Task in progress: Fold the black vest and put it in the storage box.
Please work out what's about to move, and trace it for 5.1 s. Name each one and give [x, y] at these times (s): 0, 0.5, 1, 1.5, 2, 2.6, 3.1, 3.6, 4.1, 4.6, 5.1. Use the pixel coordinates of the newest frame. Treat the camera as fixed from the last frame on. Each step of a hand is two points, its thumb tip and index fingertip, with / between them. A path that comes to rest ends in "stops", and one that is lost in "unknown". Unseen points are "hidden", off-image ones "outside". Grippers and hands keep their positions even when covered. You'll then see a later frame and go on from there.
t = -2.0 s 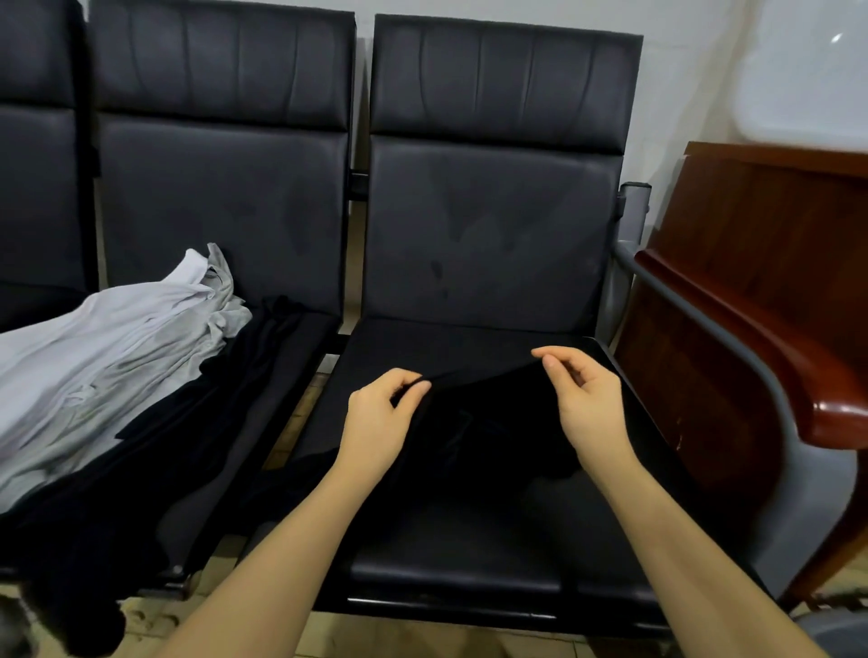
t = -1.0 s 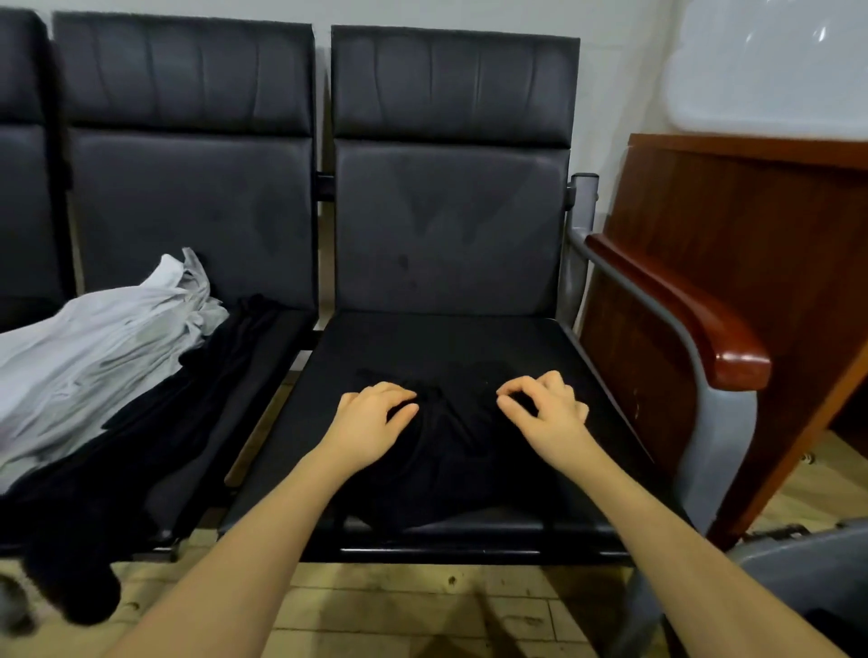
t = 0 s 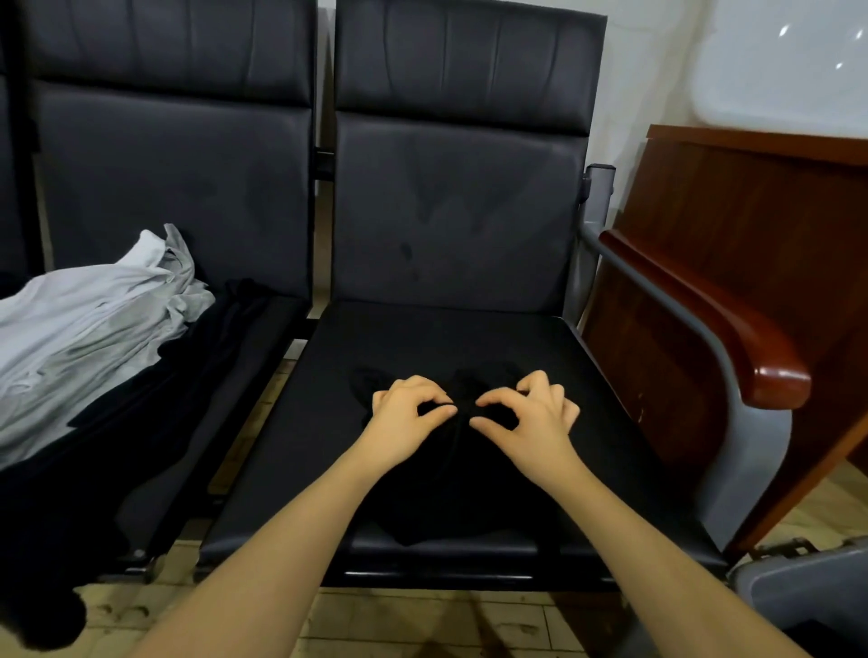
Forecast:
black vest: [461, 461] [484, 451] [539, 475] [512, 465] [494, 462] [464, 467] [459, 463] [461, 461] [475, 457] [449, 372] [445, 364]
left hand: [455, 405]/[456, 404] [482, 370]/[491, 366] [535, 389]/[542, 381] [476, 424]/[476, 417] [456, 370]/[452, 378] [425, 478]/[430, 433] [392, 461]/[398, 455] [385, 402]/[390, 397] [403, 306]/[410, 300] [393, 89]/[395, 94] outside
right hand: [470, 413]/[474, 398] [523, 368]/[522, 365] [603, 410]/[596, 421] [541, 447]/[550, 442] [521, 406]/[524, 407] [473, 429]/[474, 413] [473, 435]/[474, 416] [521, 414]/[501, 400] [571, 324]/[558, 313] [630, 76]/[608, 76] [715, 33]/[680, 39]

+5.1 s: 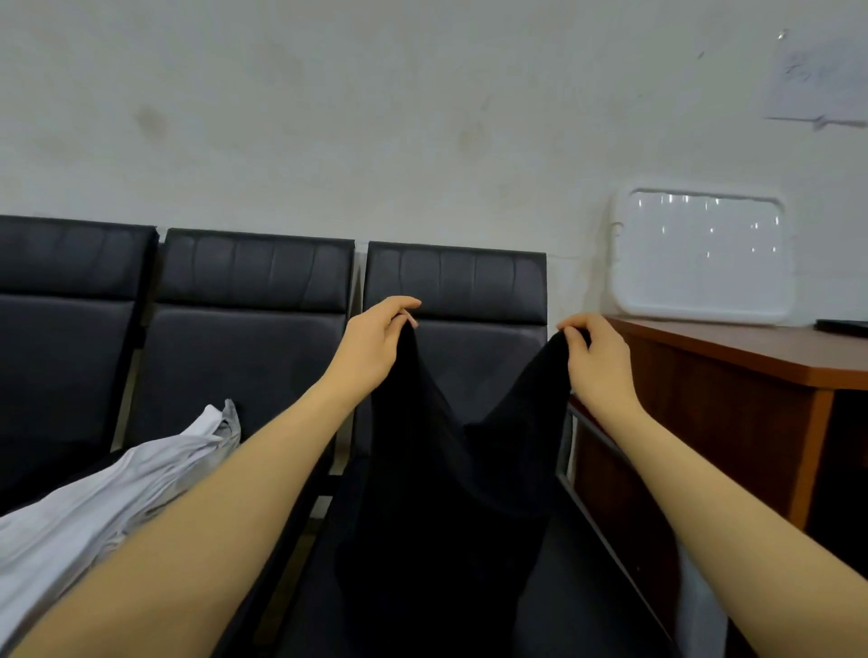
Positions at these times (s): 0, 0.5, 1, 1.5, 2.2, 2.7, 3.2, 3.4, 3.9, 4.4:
black vest: [454, 509] [462, 534] [459, 517] [474, 506] [517, 510] [503, 588] [481, 641] [477, 652] outside outside
left hand: [397, 315]/[417, 303] [398, 422]/[388, 413] [355, 385]/[350, 396] [376, 378]/[373, 372] [405, 278]/[404, 264] [393, 381]/[387, 375] [388, 508]/[385, 502] [385, 526]/[382, 523] [408, 554]/[409, 548] [400, 518]/[401, 519]
right hand: [575, 325]/[561, 325] [548, 414]/[552, 410] [576, 416]/[577, 417] [585, 392]/[588, 389] [666, 280]/[652, 272] [626, 392]/[622, 389] [568, 508]/[568, 503] [560, 525]/[560, 522] [558, 554]/[557, 550] [538, 522]/[533, 518]

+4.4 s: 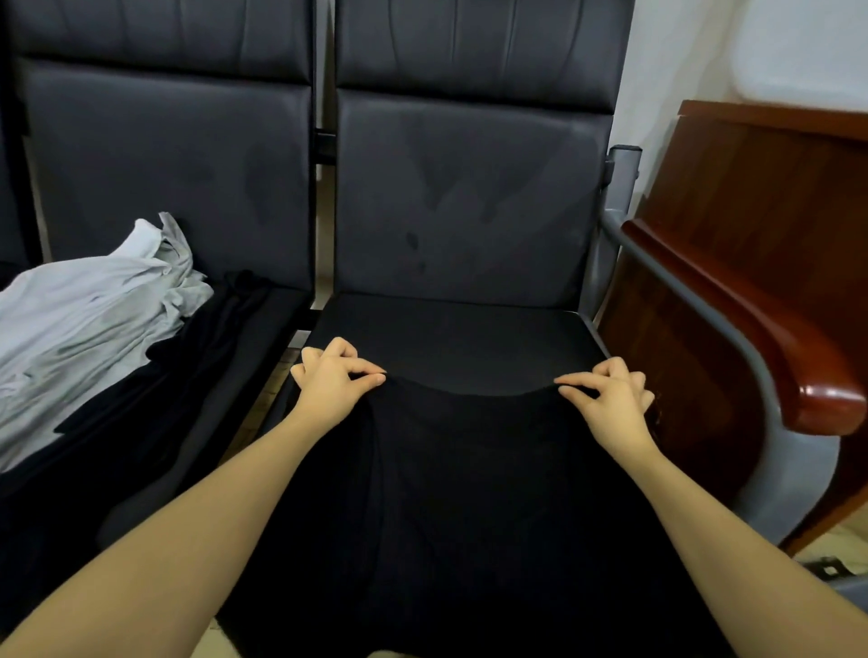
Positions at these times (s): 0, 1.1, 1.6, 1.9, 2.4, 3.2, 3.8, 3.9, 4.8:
black vest: [475, 522] [472, 435] [470, 512] [461, 543] [467, 496] [446, 462] [424, 453] [424, 458] [508, 474]
left hand: [384, 370]/[386, 371] [376, 274]/[374, 273] [335, 364]/[320, 371] [301, 439]/[294, 457] [414, 499]/[401, 445] [347, 414]/[325, 372] [294, 389]/[292, 347] [299, 378]/[299, 335] [528, 396]/[540, 357]
right hand: [562, 383]/[556, 377] [574, 294]/[572, 291] [613, 400]/[606, 399] [621, 482]/[612, 484] [539, 505]/[545, 457] [478, 432]/[474, 398] [418, 428]/[417, 396] [396, 425]/[399, 395] [541, 446]/[540, 417]

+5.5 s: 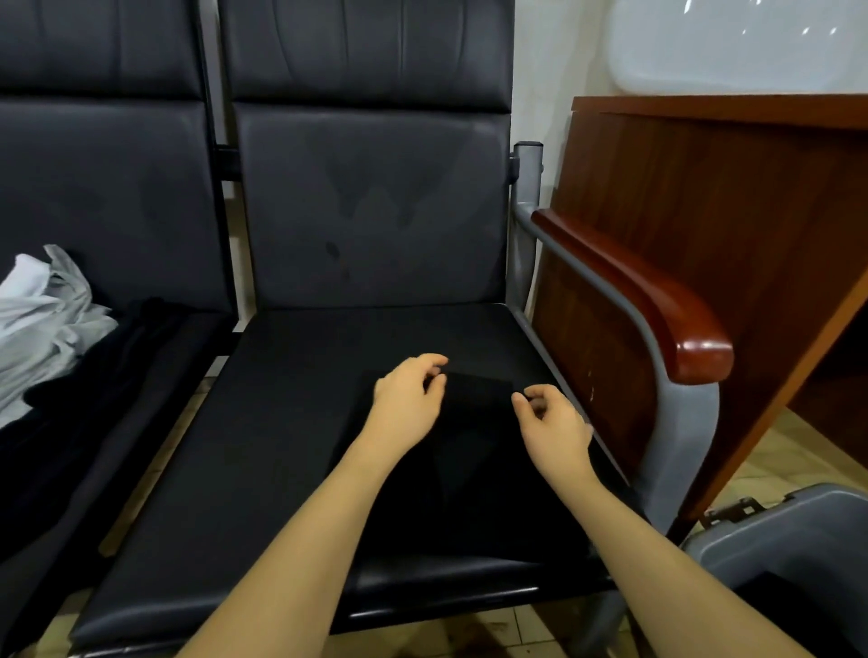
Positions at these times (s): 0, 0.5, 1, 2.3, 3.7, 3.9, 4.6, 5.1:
black vest: [468, 468] [443, 467] [435, 460] [420, 449] [427, 455] [426, 457] [416, 458] [412, 467]
left hand: [440, 371]/[444, 351] [406, 376]/[404, 347] [402, 373]/[402, 338] [395, 427]/[397, 392] [412, 496]/[410, 445] [406, 501]/[402, 448] [346, 422]/[340, 386] [349, 400]/[360, 372]
right hand: [519, 391]/[523, 388] [495, 380]/[501, 379] [525, 367]/[527, 369] [418, 399]/[417, 385] [465, 477]/[468, 435] [480, 483]/[482, 439] [475, 431]/[475, 388] [463, 421]/[450, 384]

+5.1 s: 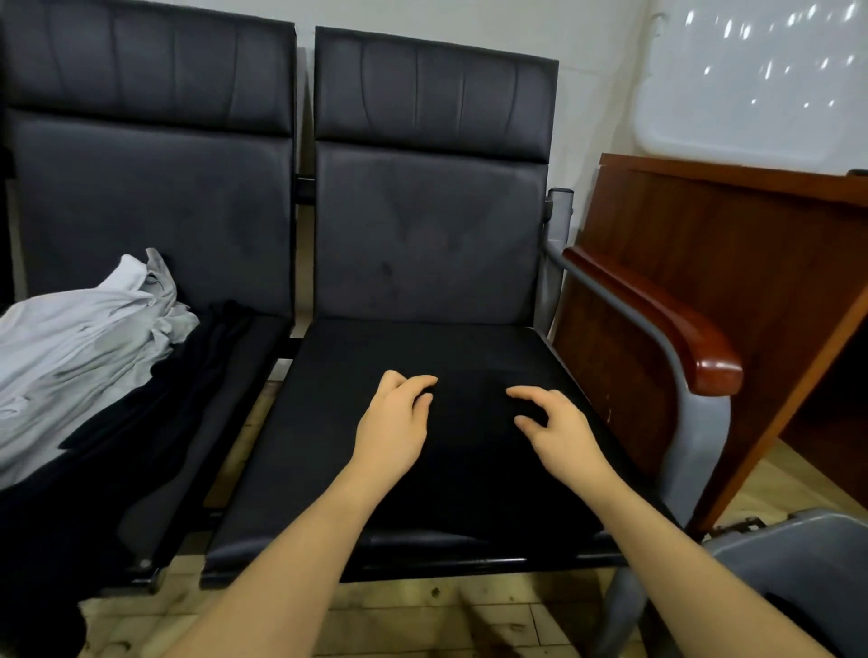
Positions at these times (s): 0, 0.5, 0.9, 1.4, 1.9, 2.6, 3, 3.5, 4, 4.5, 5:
black vest: [475, 448] [593, 432] outside outside outside outside outside hidden hidden hidden hidden
black vest: [102, 448] [102, 448] [102, 448] [102, 448] [102, 448] [102, 448] [102, 448] [102, 448] [102, 448] [196, 442] [234, 439]
left hand: [425, 388]/[432, 367] [545, 353]/[550, 319] [815, 416]/[823, 386] [862, 603]/[860, 584] [822, 631]/[825, 606] [843, 508]/[845, 475] [633, 415]/[633, 378] [238, 402]/[242, 375] [103, 453]/[92, 418] [126, 431]/[117, 394] [191, 428]/[181, 392]
right hand: [515, 415]/[504, 383] [652, 392]/[647, 349] outside outside outside outside [722, 445]/[710, 424] [344, 374]/[342, 356] [150, 425]/[185, 386] [224, 387]/[212, 372] [270, 405]/[260, 407]

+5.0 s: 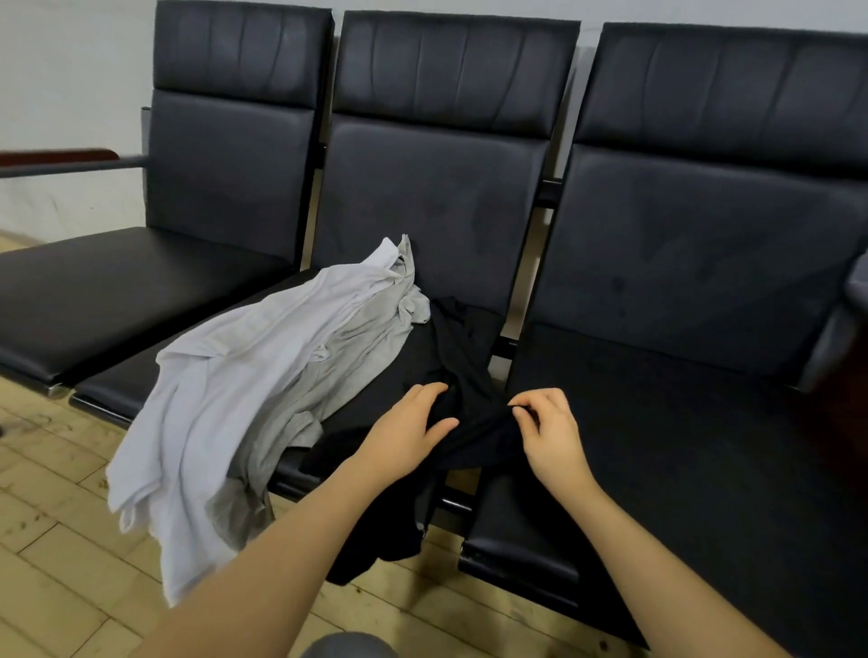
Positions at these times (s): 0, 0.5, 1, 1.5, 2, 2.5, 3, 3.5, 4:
black vest: [448, 421] [518, 419] [771, 497] [707, 527] [660, 478] [671, 481] [736, 501] [751, 516] [842, 497]
left hand: [457, 413]/[446, 376] [514, 350]/[510, 306] [762, 407]/[763, 354] [792, 524]/[768, 484] [689, 444]/[675, 420] [728, 495]/[724, 480] [747, 429]/[753, 427] [705, 429]/[712, 435] [805, 329]/[792, 321]
right hand: [519, 410]/[508, 408] [622, 368]/[606, 358] outside [809, 515]/[786, 470] [779, 481]/[755, 458] [779, 518]/[773, 487] [861, 457]/[859, 459] outside outside

